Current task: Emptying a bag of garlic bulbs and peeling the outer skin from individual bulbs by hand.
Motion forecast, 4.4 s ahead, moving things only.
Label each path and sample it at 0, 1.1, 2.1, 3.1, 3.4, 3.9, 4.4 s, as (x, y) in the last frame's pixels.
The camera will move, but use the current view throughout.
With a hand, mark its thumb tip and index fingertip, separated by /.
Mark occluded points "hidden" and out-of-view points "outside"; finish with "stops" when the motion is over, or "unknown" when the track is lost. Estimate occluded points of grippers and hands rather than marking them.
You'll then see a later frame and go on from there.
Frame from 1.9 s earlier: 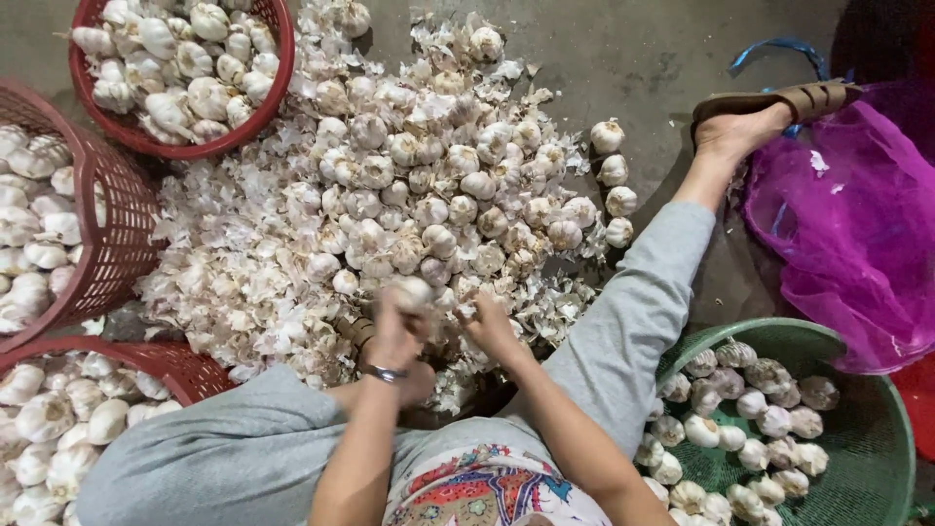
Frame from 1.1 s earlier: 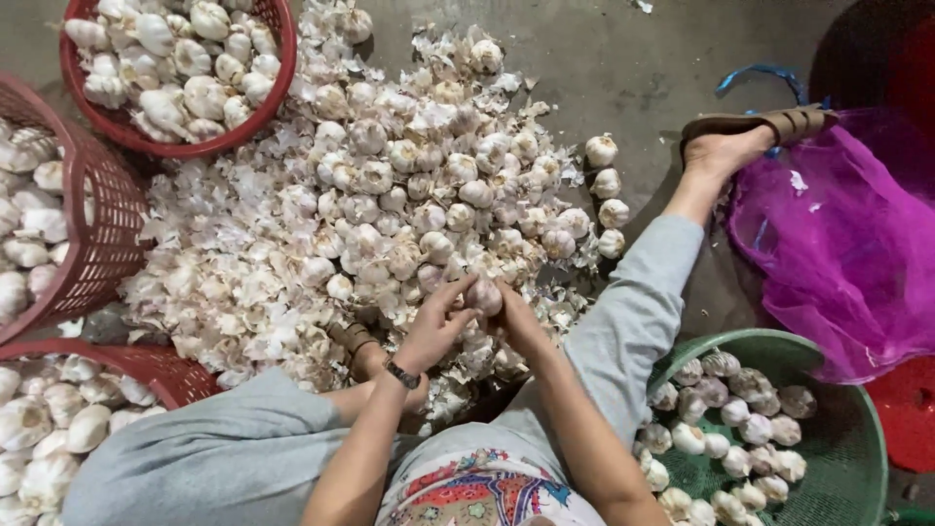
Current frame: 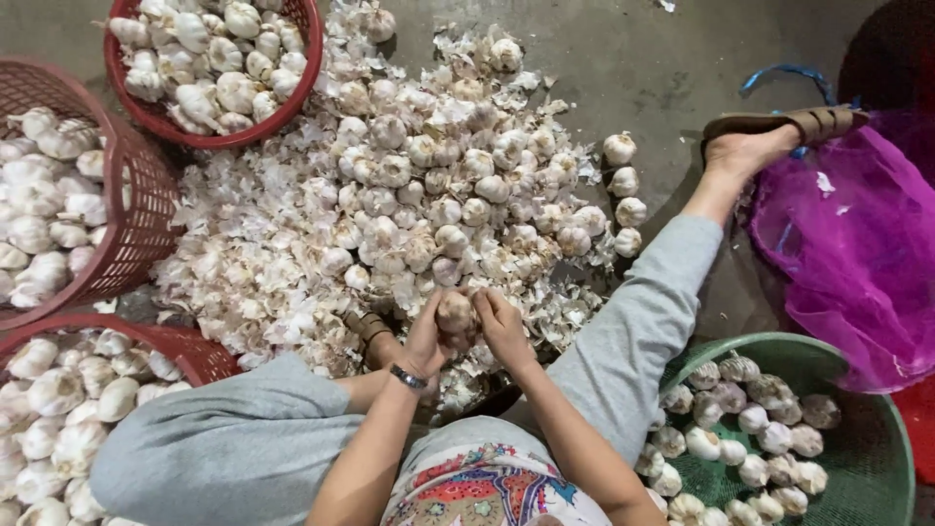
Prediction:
white garlic bulb: (456, 311) (468, 315) (475, 316) (485, 332) (489, 337) (489, 344) (495, 351)
left hand: (439, 288)/(464, 285) (449, 301)/(451, 301) (470, 294)/(463, 291) (491, 353)/(488, 302) (499, 361)/(498, 309) (506, 370)/(479, 353) (494, 360)/(485, 367)
right hand: (476, 291)/(467, 302) (473, 315)/(481, 309) (481, 306)/(475, 314) (498, 309)/(477, 312) (506, 301)/(486, 316) (497, 311)/(488, 282) (498, 316)/(472, 328)

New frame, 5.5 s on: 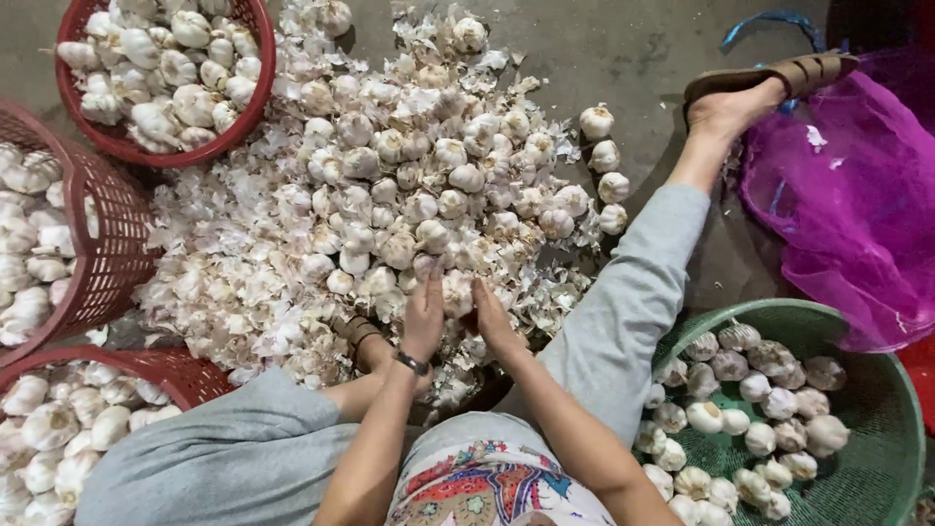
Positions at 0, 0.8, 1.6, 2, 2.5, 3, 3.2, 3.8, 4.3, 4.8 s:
white garlic bulb: hidden hidden (349, 237) (425, 286) (476, 294) (474, 294) (470, 298) (479, 295) (479, 300) (502, 322)
left hand: (440, 273)/(457, 290) (448, 294)/(461, 290) (372, 259)/(375, 237) (411, 256)/(416, 266) (468, 296)/(454, 302) (454, 294)/(454, 290) (457, 295)/(461, 275) (462, 296)/(457, 280) (470, 315)/(469, 274) (491, 329)/(498, 294)
right hand: (471, 285)/(456, 284) (494, 276)/(495, 316) (467, 293)/(482, 263) (438, 311)/(450, 268) (490, 283)/(474, 290) (457, 303)/(471, 274) (465, 307)/(468, 278) (472, 296)/(472, 271) (492, 301)/(487, 283) (498, 288)/(491, 299)

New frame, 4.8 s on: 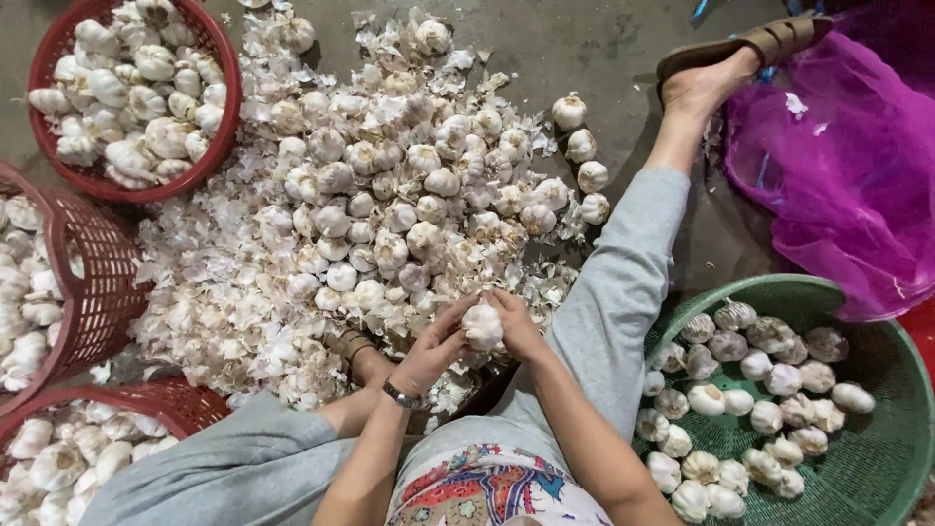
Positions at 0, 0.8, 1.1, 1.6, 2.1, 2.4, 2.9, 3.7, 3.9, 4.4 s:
white garlic bulb: (482, 326) (755, 443) stops
white garlic bulb: (538, 219) (547, 238) (527, 272) (520, 302) (520, 294) (509, 298) (492, 286) (491, 304) (487, 312) (337, 259)
left hand: (473, 333)/(478, 297) (549, 252)/(555, 223) (521, 246)/(540, 244) (512, 284)/(525, 263) (518, 315)/(508, 282) (520, 302)/(508, 279) (512, 303)/(501, 265) (486, 325)/(493, 274) (481, 333)/(491, 287) (338, 265)/(335, 251)
right hand: (482, 290)/(476, 302) (635, 281)/(613, 264) (541, 255)/(528, 255) (531, 271)/(514, 273) (545, 291)/(534, 265) (535, 282)/(519, 301) (514, 285)/(526, 271) (496, 317)/(496, 286) (491, 320)/(492, 300) (526, 253)/(533, 250)

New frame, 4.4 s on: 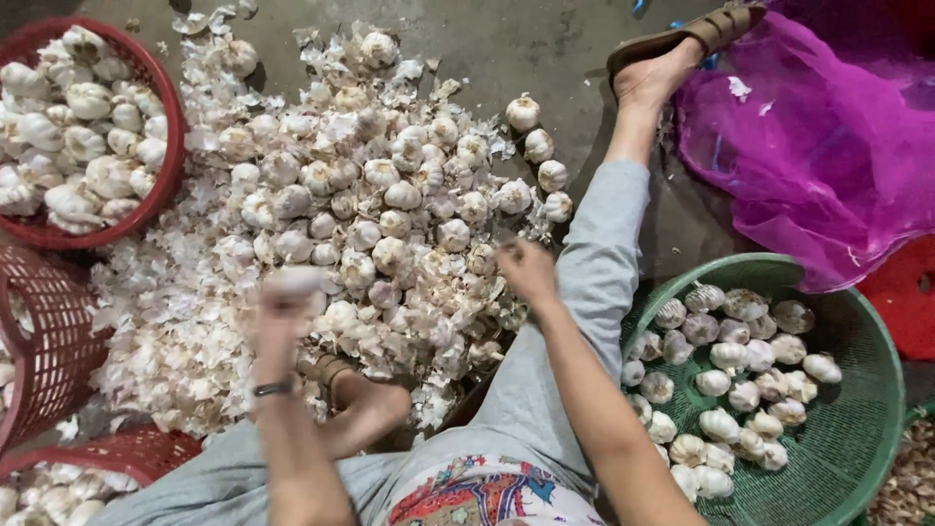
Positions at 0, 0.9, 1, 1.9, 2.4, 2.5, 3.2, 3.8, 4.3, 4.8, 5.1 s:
white garlic bulb: (557, 207) (470, 289) (464, 292) (458, 307) (462, 302) (462, 302) (465, 314) (508, 302) (733, 352) stops
white garlic bulb: (513, 196) (513, 196) (513, 196) (513, 196) (513, 196) (513, 196) (513, 196) (513, 196) (507, 191) (521, 243) (522, 262)
left hand: (294, 291)/(291, 277) (476, 311)/(456, 277) (469, 312)/(451, 279) (444, 302)/(438, 300) (464, 314)/(454, 290) (465, 315)/(455, 291) (447, 309)/(456, 287) (491, 301)/(498, 279) (511, 211)/(528, 196) (499, 223)/(511, 225) (502, 247)/(505, 253)
right hand: (490, 257)/(497, 253) (487, 273)/(465, 259) (478, 280)/(456, 264) (467, 280)/(457, 282) (464, 290)/(453, 297) (469, 285)/(460, 301) (458, 284)/(448, 292) (522, 275)/(485, 271) (655, 271)/(642, 251) (531, 253)/(541, 233) (516, 262)/(521, 231)

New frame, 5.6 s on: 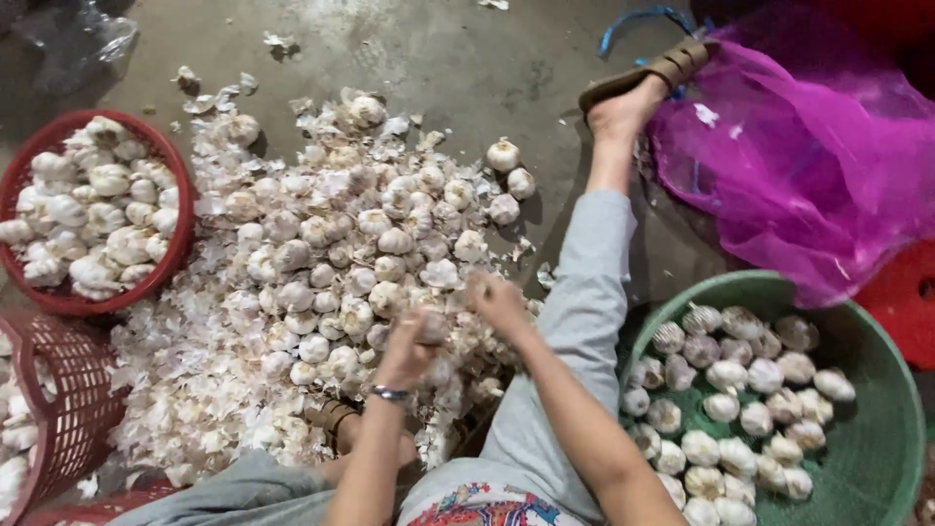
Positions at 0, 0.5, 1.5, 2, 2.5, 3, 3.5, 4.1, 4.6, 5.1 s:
white garlic bulb: (503, 155) (512, 160) (441, 374) (333, 372) (340, 375) (330, 378) (360, 369) hidden hidden hidden
white garlic bulb: hidden hidden hidden hidden (428, 267) (428, 267) (428, 267) (487, 246) (461, 290) (348, 387)
right hand: (470, 283)/(466, 271) (501, 182)/(505, 149) (435, 346)/(427, 346) (348, 318)/(350, 315) (356, 353)/(358, 362) (386, 342)/(391, 375) (370, 346)/(353, 338) (479, 256)/(483, 230) (470, 275)/(454, 289) (427, 373)/(433, 389)

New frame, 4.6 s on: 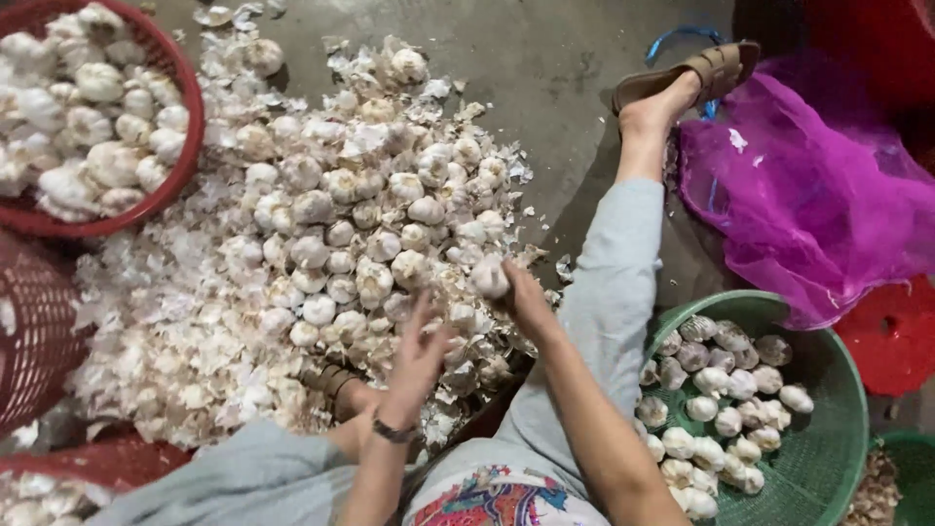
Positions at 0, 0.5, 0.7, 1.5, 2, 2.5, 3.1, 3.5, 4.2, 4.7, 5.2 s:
white garlic bulb: (492, 276) (415, 367) (396, 360) (452, 366) (528, 369) (783, 447) hidden hidden hidden hidden hidden
white garlic bulb: hidden hidden hidden hidden hidden hidden (431, 340) (446, 369) (448, 400) (457, 383) (445, 381)
left hand: (444, 328)/(426, 288) (419, 395)/(399, 337) (403, 385)/(372, 335) (436, 372)/(432, 366) (487, 360)/(500, 337) (413, 321)/(420, 305) (379, 324)/(395, 316) (419, 342)/(418, 320) (420, 365)/(436, 354) (468, 418)/(464, 379) (408, 376)/(409, 358)
right hand: (504, 263)/(482, 274) (471, 358)/(472, 374) (435, 353)/(447, 318) (473, 347)/(443, 344) (524, 363)/(492, 356) (789, 479)/(790, 445) (498, 370)/(491, 319) (464, 378)/(460, 346) (458, 374)/(432, 383) (479, 362)/(460, 369) (465, 372)/(447, 361)

